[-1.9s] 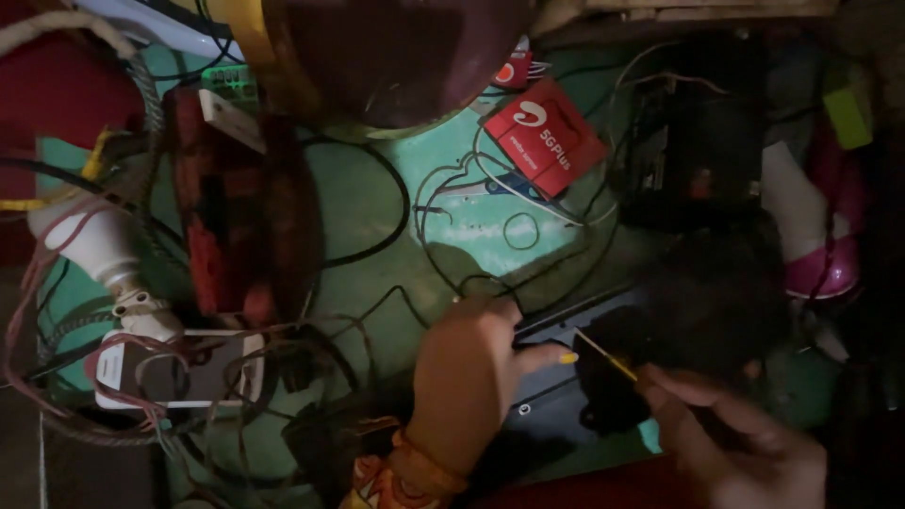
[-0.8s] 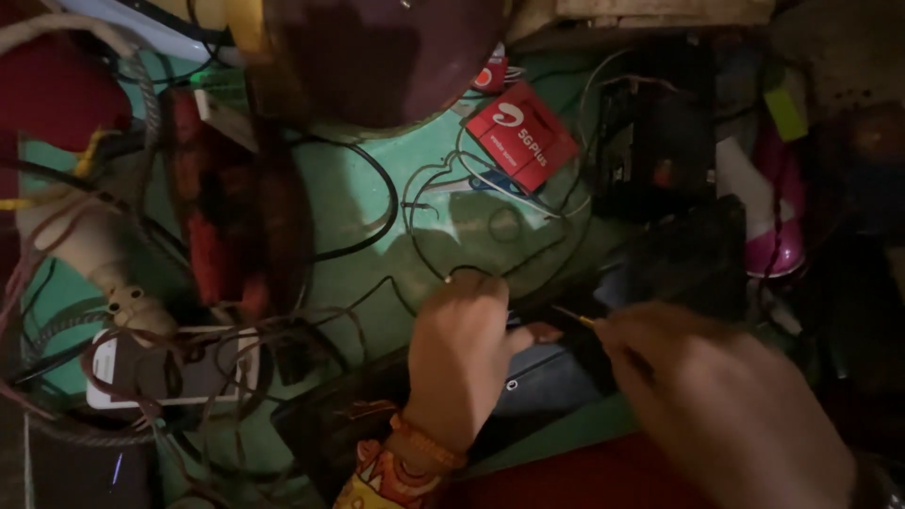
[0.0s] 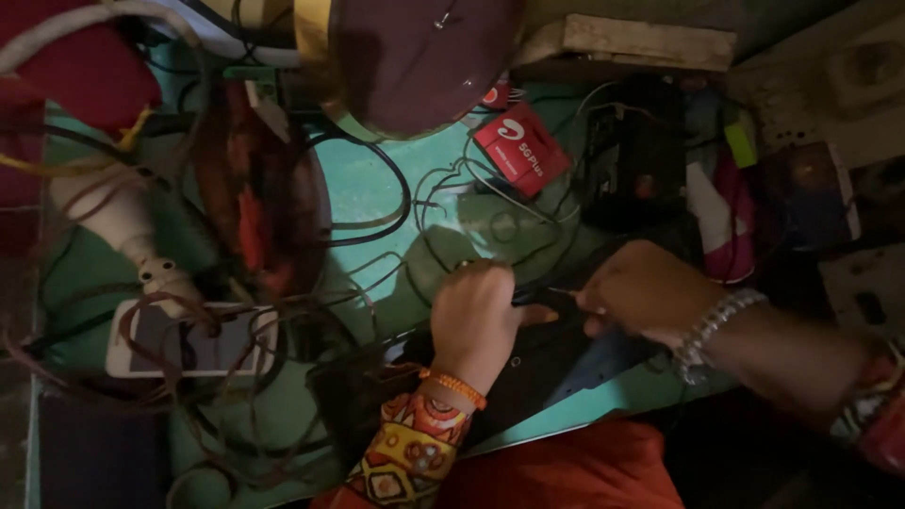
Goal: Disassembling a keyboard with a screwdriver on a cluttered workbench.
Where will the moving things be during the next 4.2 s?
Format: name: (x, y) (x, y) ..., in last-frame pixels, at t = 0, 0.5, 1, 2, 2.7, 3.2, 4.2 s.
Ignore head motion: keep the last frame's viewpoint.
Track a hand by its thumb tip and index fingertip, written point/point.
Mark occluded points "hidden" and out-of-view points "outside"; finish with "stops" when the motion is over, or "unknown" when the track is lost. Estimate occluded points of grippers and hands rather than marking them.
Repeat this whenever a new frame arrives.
yellow-handled screwdriver: (577, 296) hidden hidden (673, 329) outside outside outside
left hand: (549, 313)/(499, 304) (542, 318)/(505, 303) (542, 314)/(505, 301) outside/(548, 409) outside outside outside
right hand: (580, 295)/(585, 315) (577, 298)/(588, 295) (584, 295)/(588, 290) (667, 353)/(661, 320) unknown

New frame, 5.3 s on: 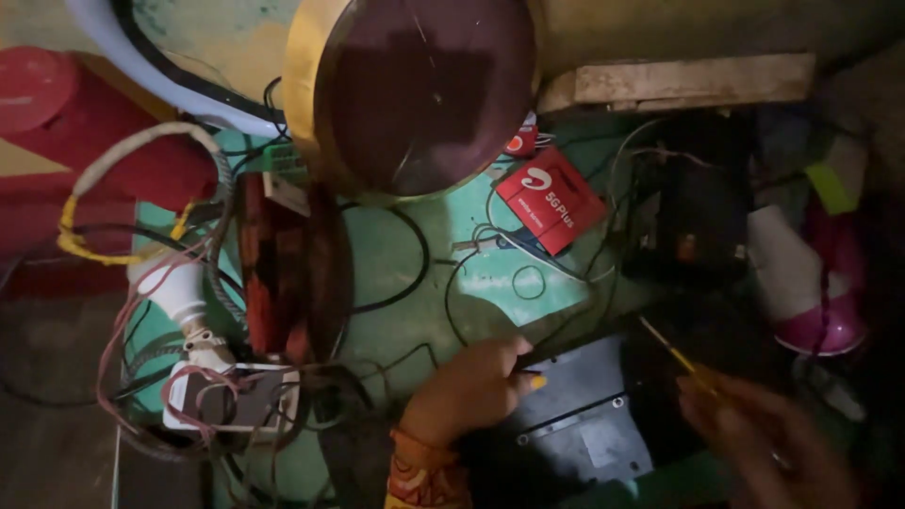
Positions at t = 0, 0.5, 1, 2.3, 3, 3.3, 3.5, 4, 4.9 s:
yellow-handled screwdriver: (694, 372) (623, 409) (622, 423) (572, 344) (575, 353) (570, 346) (563, 349) (550, 344) hidden
left hand: (536, 381)/(527, 353) (523, 355)/(520, 324) (518, 366)/(520, 333) (521, 370)/(520, 361) (521, 364)/(505, 365) (512, 371)/(507, 371) stops
right hand: (733, 400)/(731, 389) (703, 421)/(633, 405) (660, 435)/(635, 417) (577, 348)/(583, 350) (563, 353)/(575, 379) (571, 337)/(570, 368) (560, 345)/(568, 371) (543, 351)/(552, 363) (597, 370)/(566, 337)

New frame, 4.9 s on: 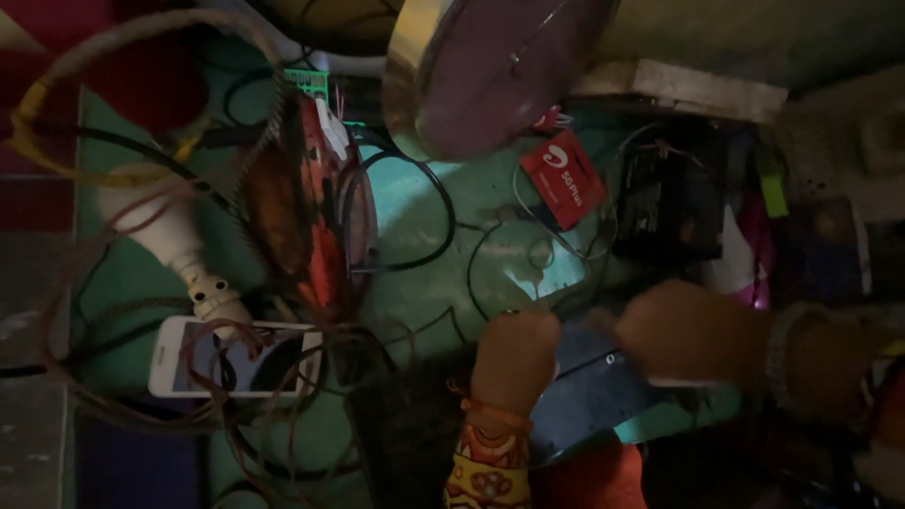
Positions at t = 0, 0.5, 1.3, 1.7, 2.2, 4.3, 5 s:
yellow-handled screwdriver: hidden hidden (622, 344) (615, 339) (599, 332) (873, 298) (783, 380)
left hand: (535, 347)/(538, 347) (536, 349)/(538, 348) (553, 347)/(538, 345) (555, 347)/(541, 344) (556, 347)/(542, 340) (551, 342)/(546, 317) (555, 337)/(549, 307)
right hand: (635, 349)/(597, 317) (626, 366)/(625, 346) (647, 348)/(631, 337) (624, 350)/(616, 331) (600, 330)/(613, 348) (862, 345)/(859, 306) (805, 386)/(815, 374)

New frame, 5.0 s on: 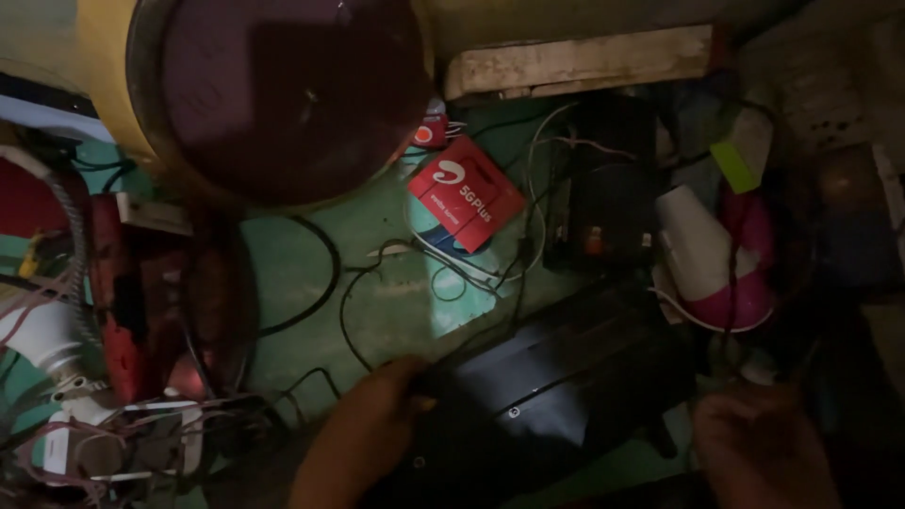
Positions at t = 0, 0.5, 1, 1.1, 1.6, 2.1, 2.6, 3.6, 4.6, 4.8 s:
yellow-handled screwdriver: (796, 389) (701, 385) (539, 378) (532, 378) (515, 380) (490, 401) (491, 402) (642, 370) (554, 461) (551, 471)
left hand: (431, 404)/(432, 365) (422, 398)/(423, 361) (413, 407)/(425, 368) (409, 412)/(426, 366) (410, 418)/(422, 368) (416, 408)/(414, 390) (370, 389)/(361, 351) (476, 455)/(432, 405) (481, 463)/(431, 417) (482, 461)/(428, 417)

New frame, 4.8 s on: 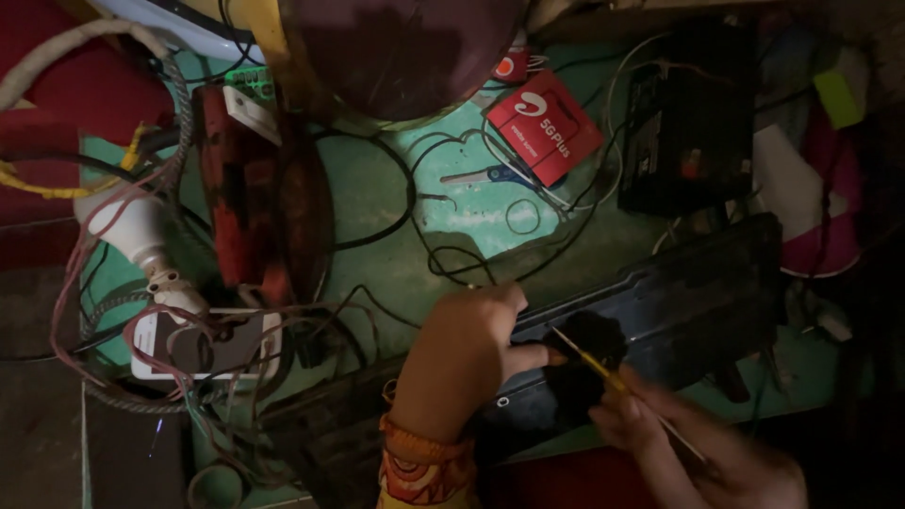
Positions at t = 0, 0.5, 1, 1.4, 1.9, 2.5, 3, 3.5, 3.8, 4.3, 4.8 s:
yellow-handled screwdriver: (617, 383) (600, 363) (540, 297) (542, 299) (545, 291) (554, 287) (541, 288) (537, 298) (535, 304) (587, 338) (560, 325)
left hand: (555, 366)/(505, 325) (561, 358)/(517, 295) (541, 348)/(493, 321) (540, 344)/(490, 318) (535, 345)/(488, 320) (528, 341)/(497, 318) (532, 335)/(499, 321) (519, 317)/(506, 317) (523, 366)/(487, 332) (525, 353)/(483, 330) (525, 348)/(480, 329)
right hand: (636, 409)/(630, 381) (611, 392)/(610, 362) (531, 299)/(553, 331) (539, 289)/(552, 311) (542, 289)/(578, 313) (550, 287)/(574, 311) (532, 295)/(565, 304) (584, 320)/(551, 289) (582, 328)/(534, 296) (600, 350)/(604, 349) (562, 334)/(567, 339)

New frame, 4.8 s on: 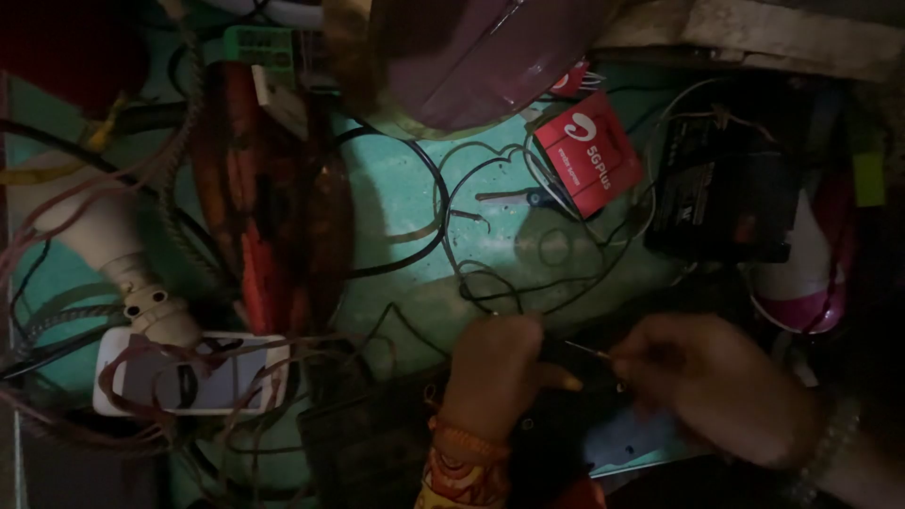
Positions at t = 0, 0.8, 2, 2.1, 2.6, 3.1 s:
yellow-handled screwdriver: (612, 358) (598, 345) hidden hidden (650, 318) (624, 359)
left hand: (577, 380)/(528, 357) (563, 382)/(524, 360) (543, 362)/(527, 361) (545, 363)/(526, 361) (566, 380)/(523, 364) (564, 367)/(526, 354)
right hand: (619, 369)/(617, 371) (595, 347)/(603, 357) (637, 366)/(613, 341) (639, 373)/(622, 348) (658, 355)/(641, 324) (644, 363)/(631, 355)

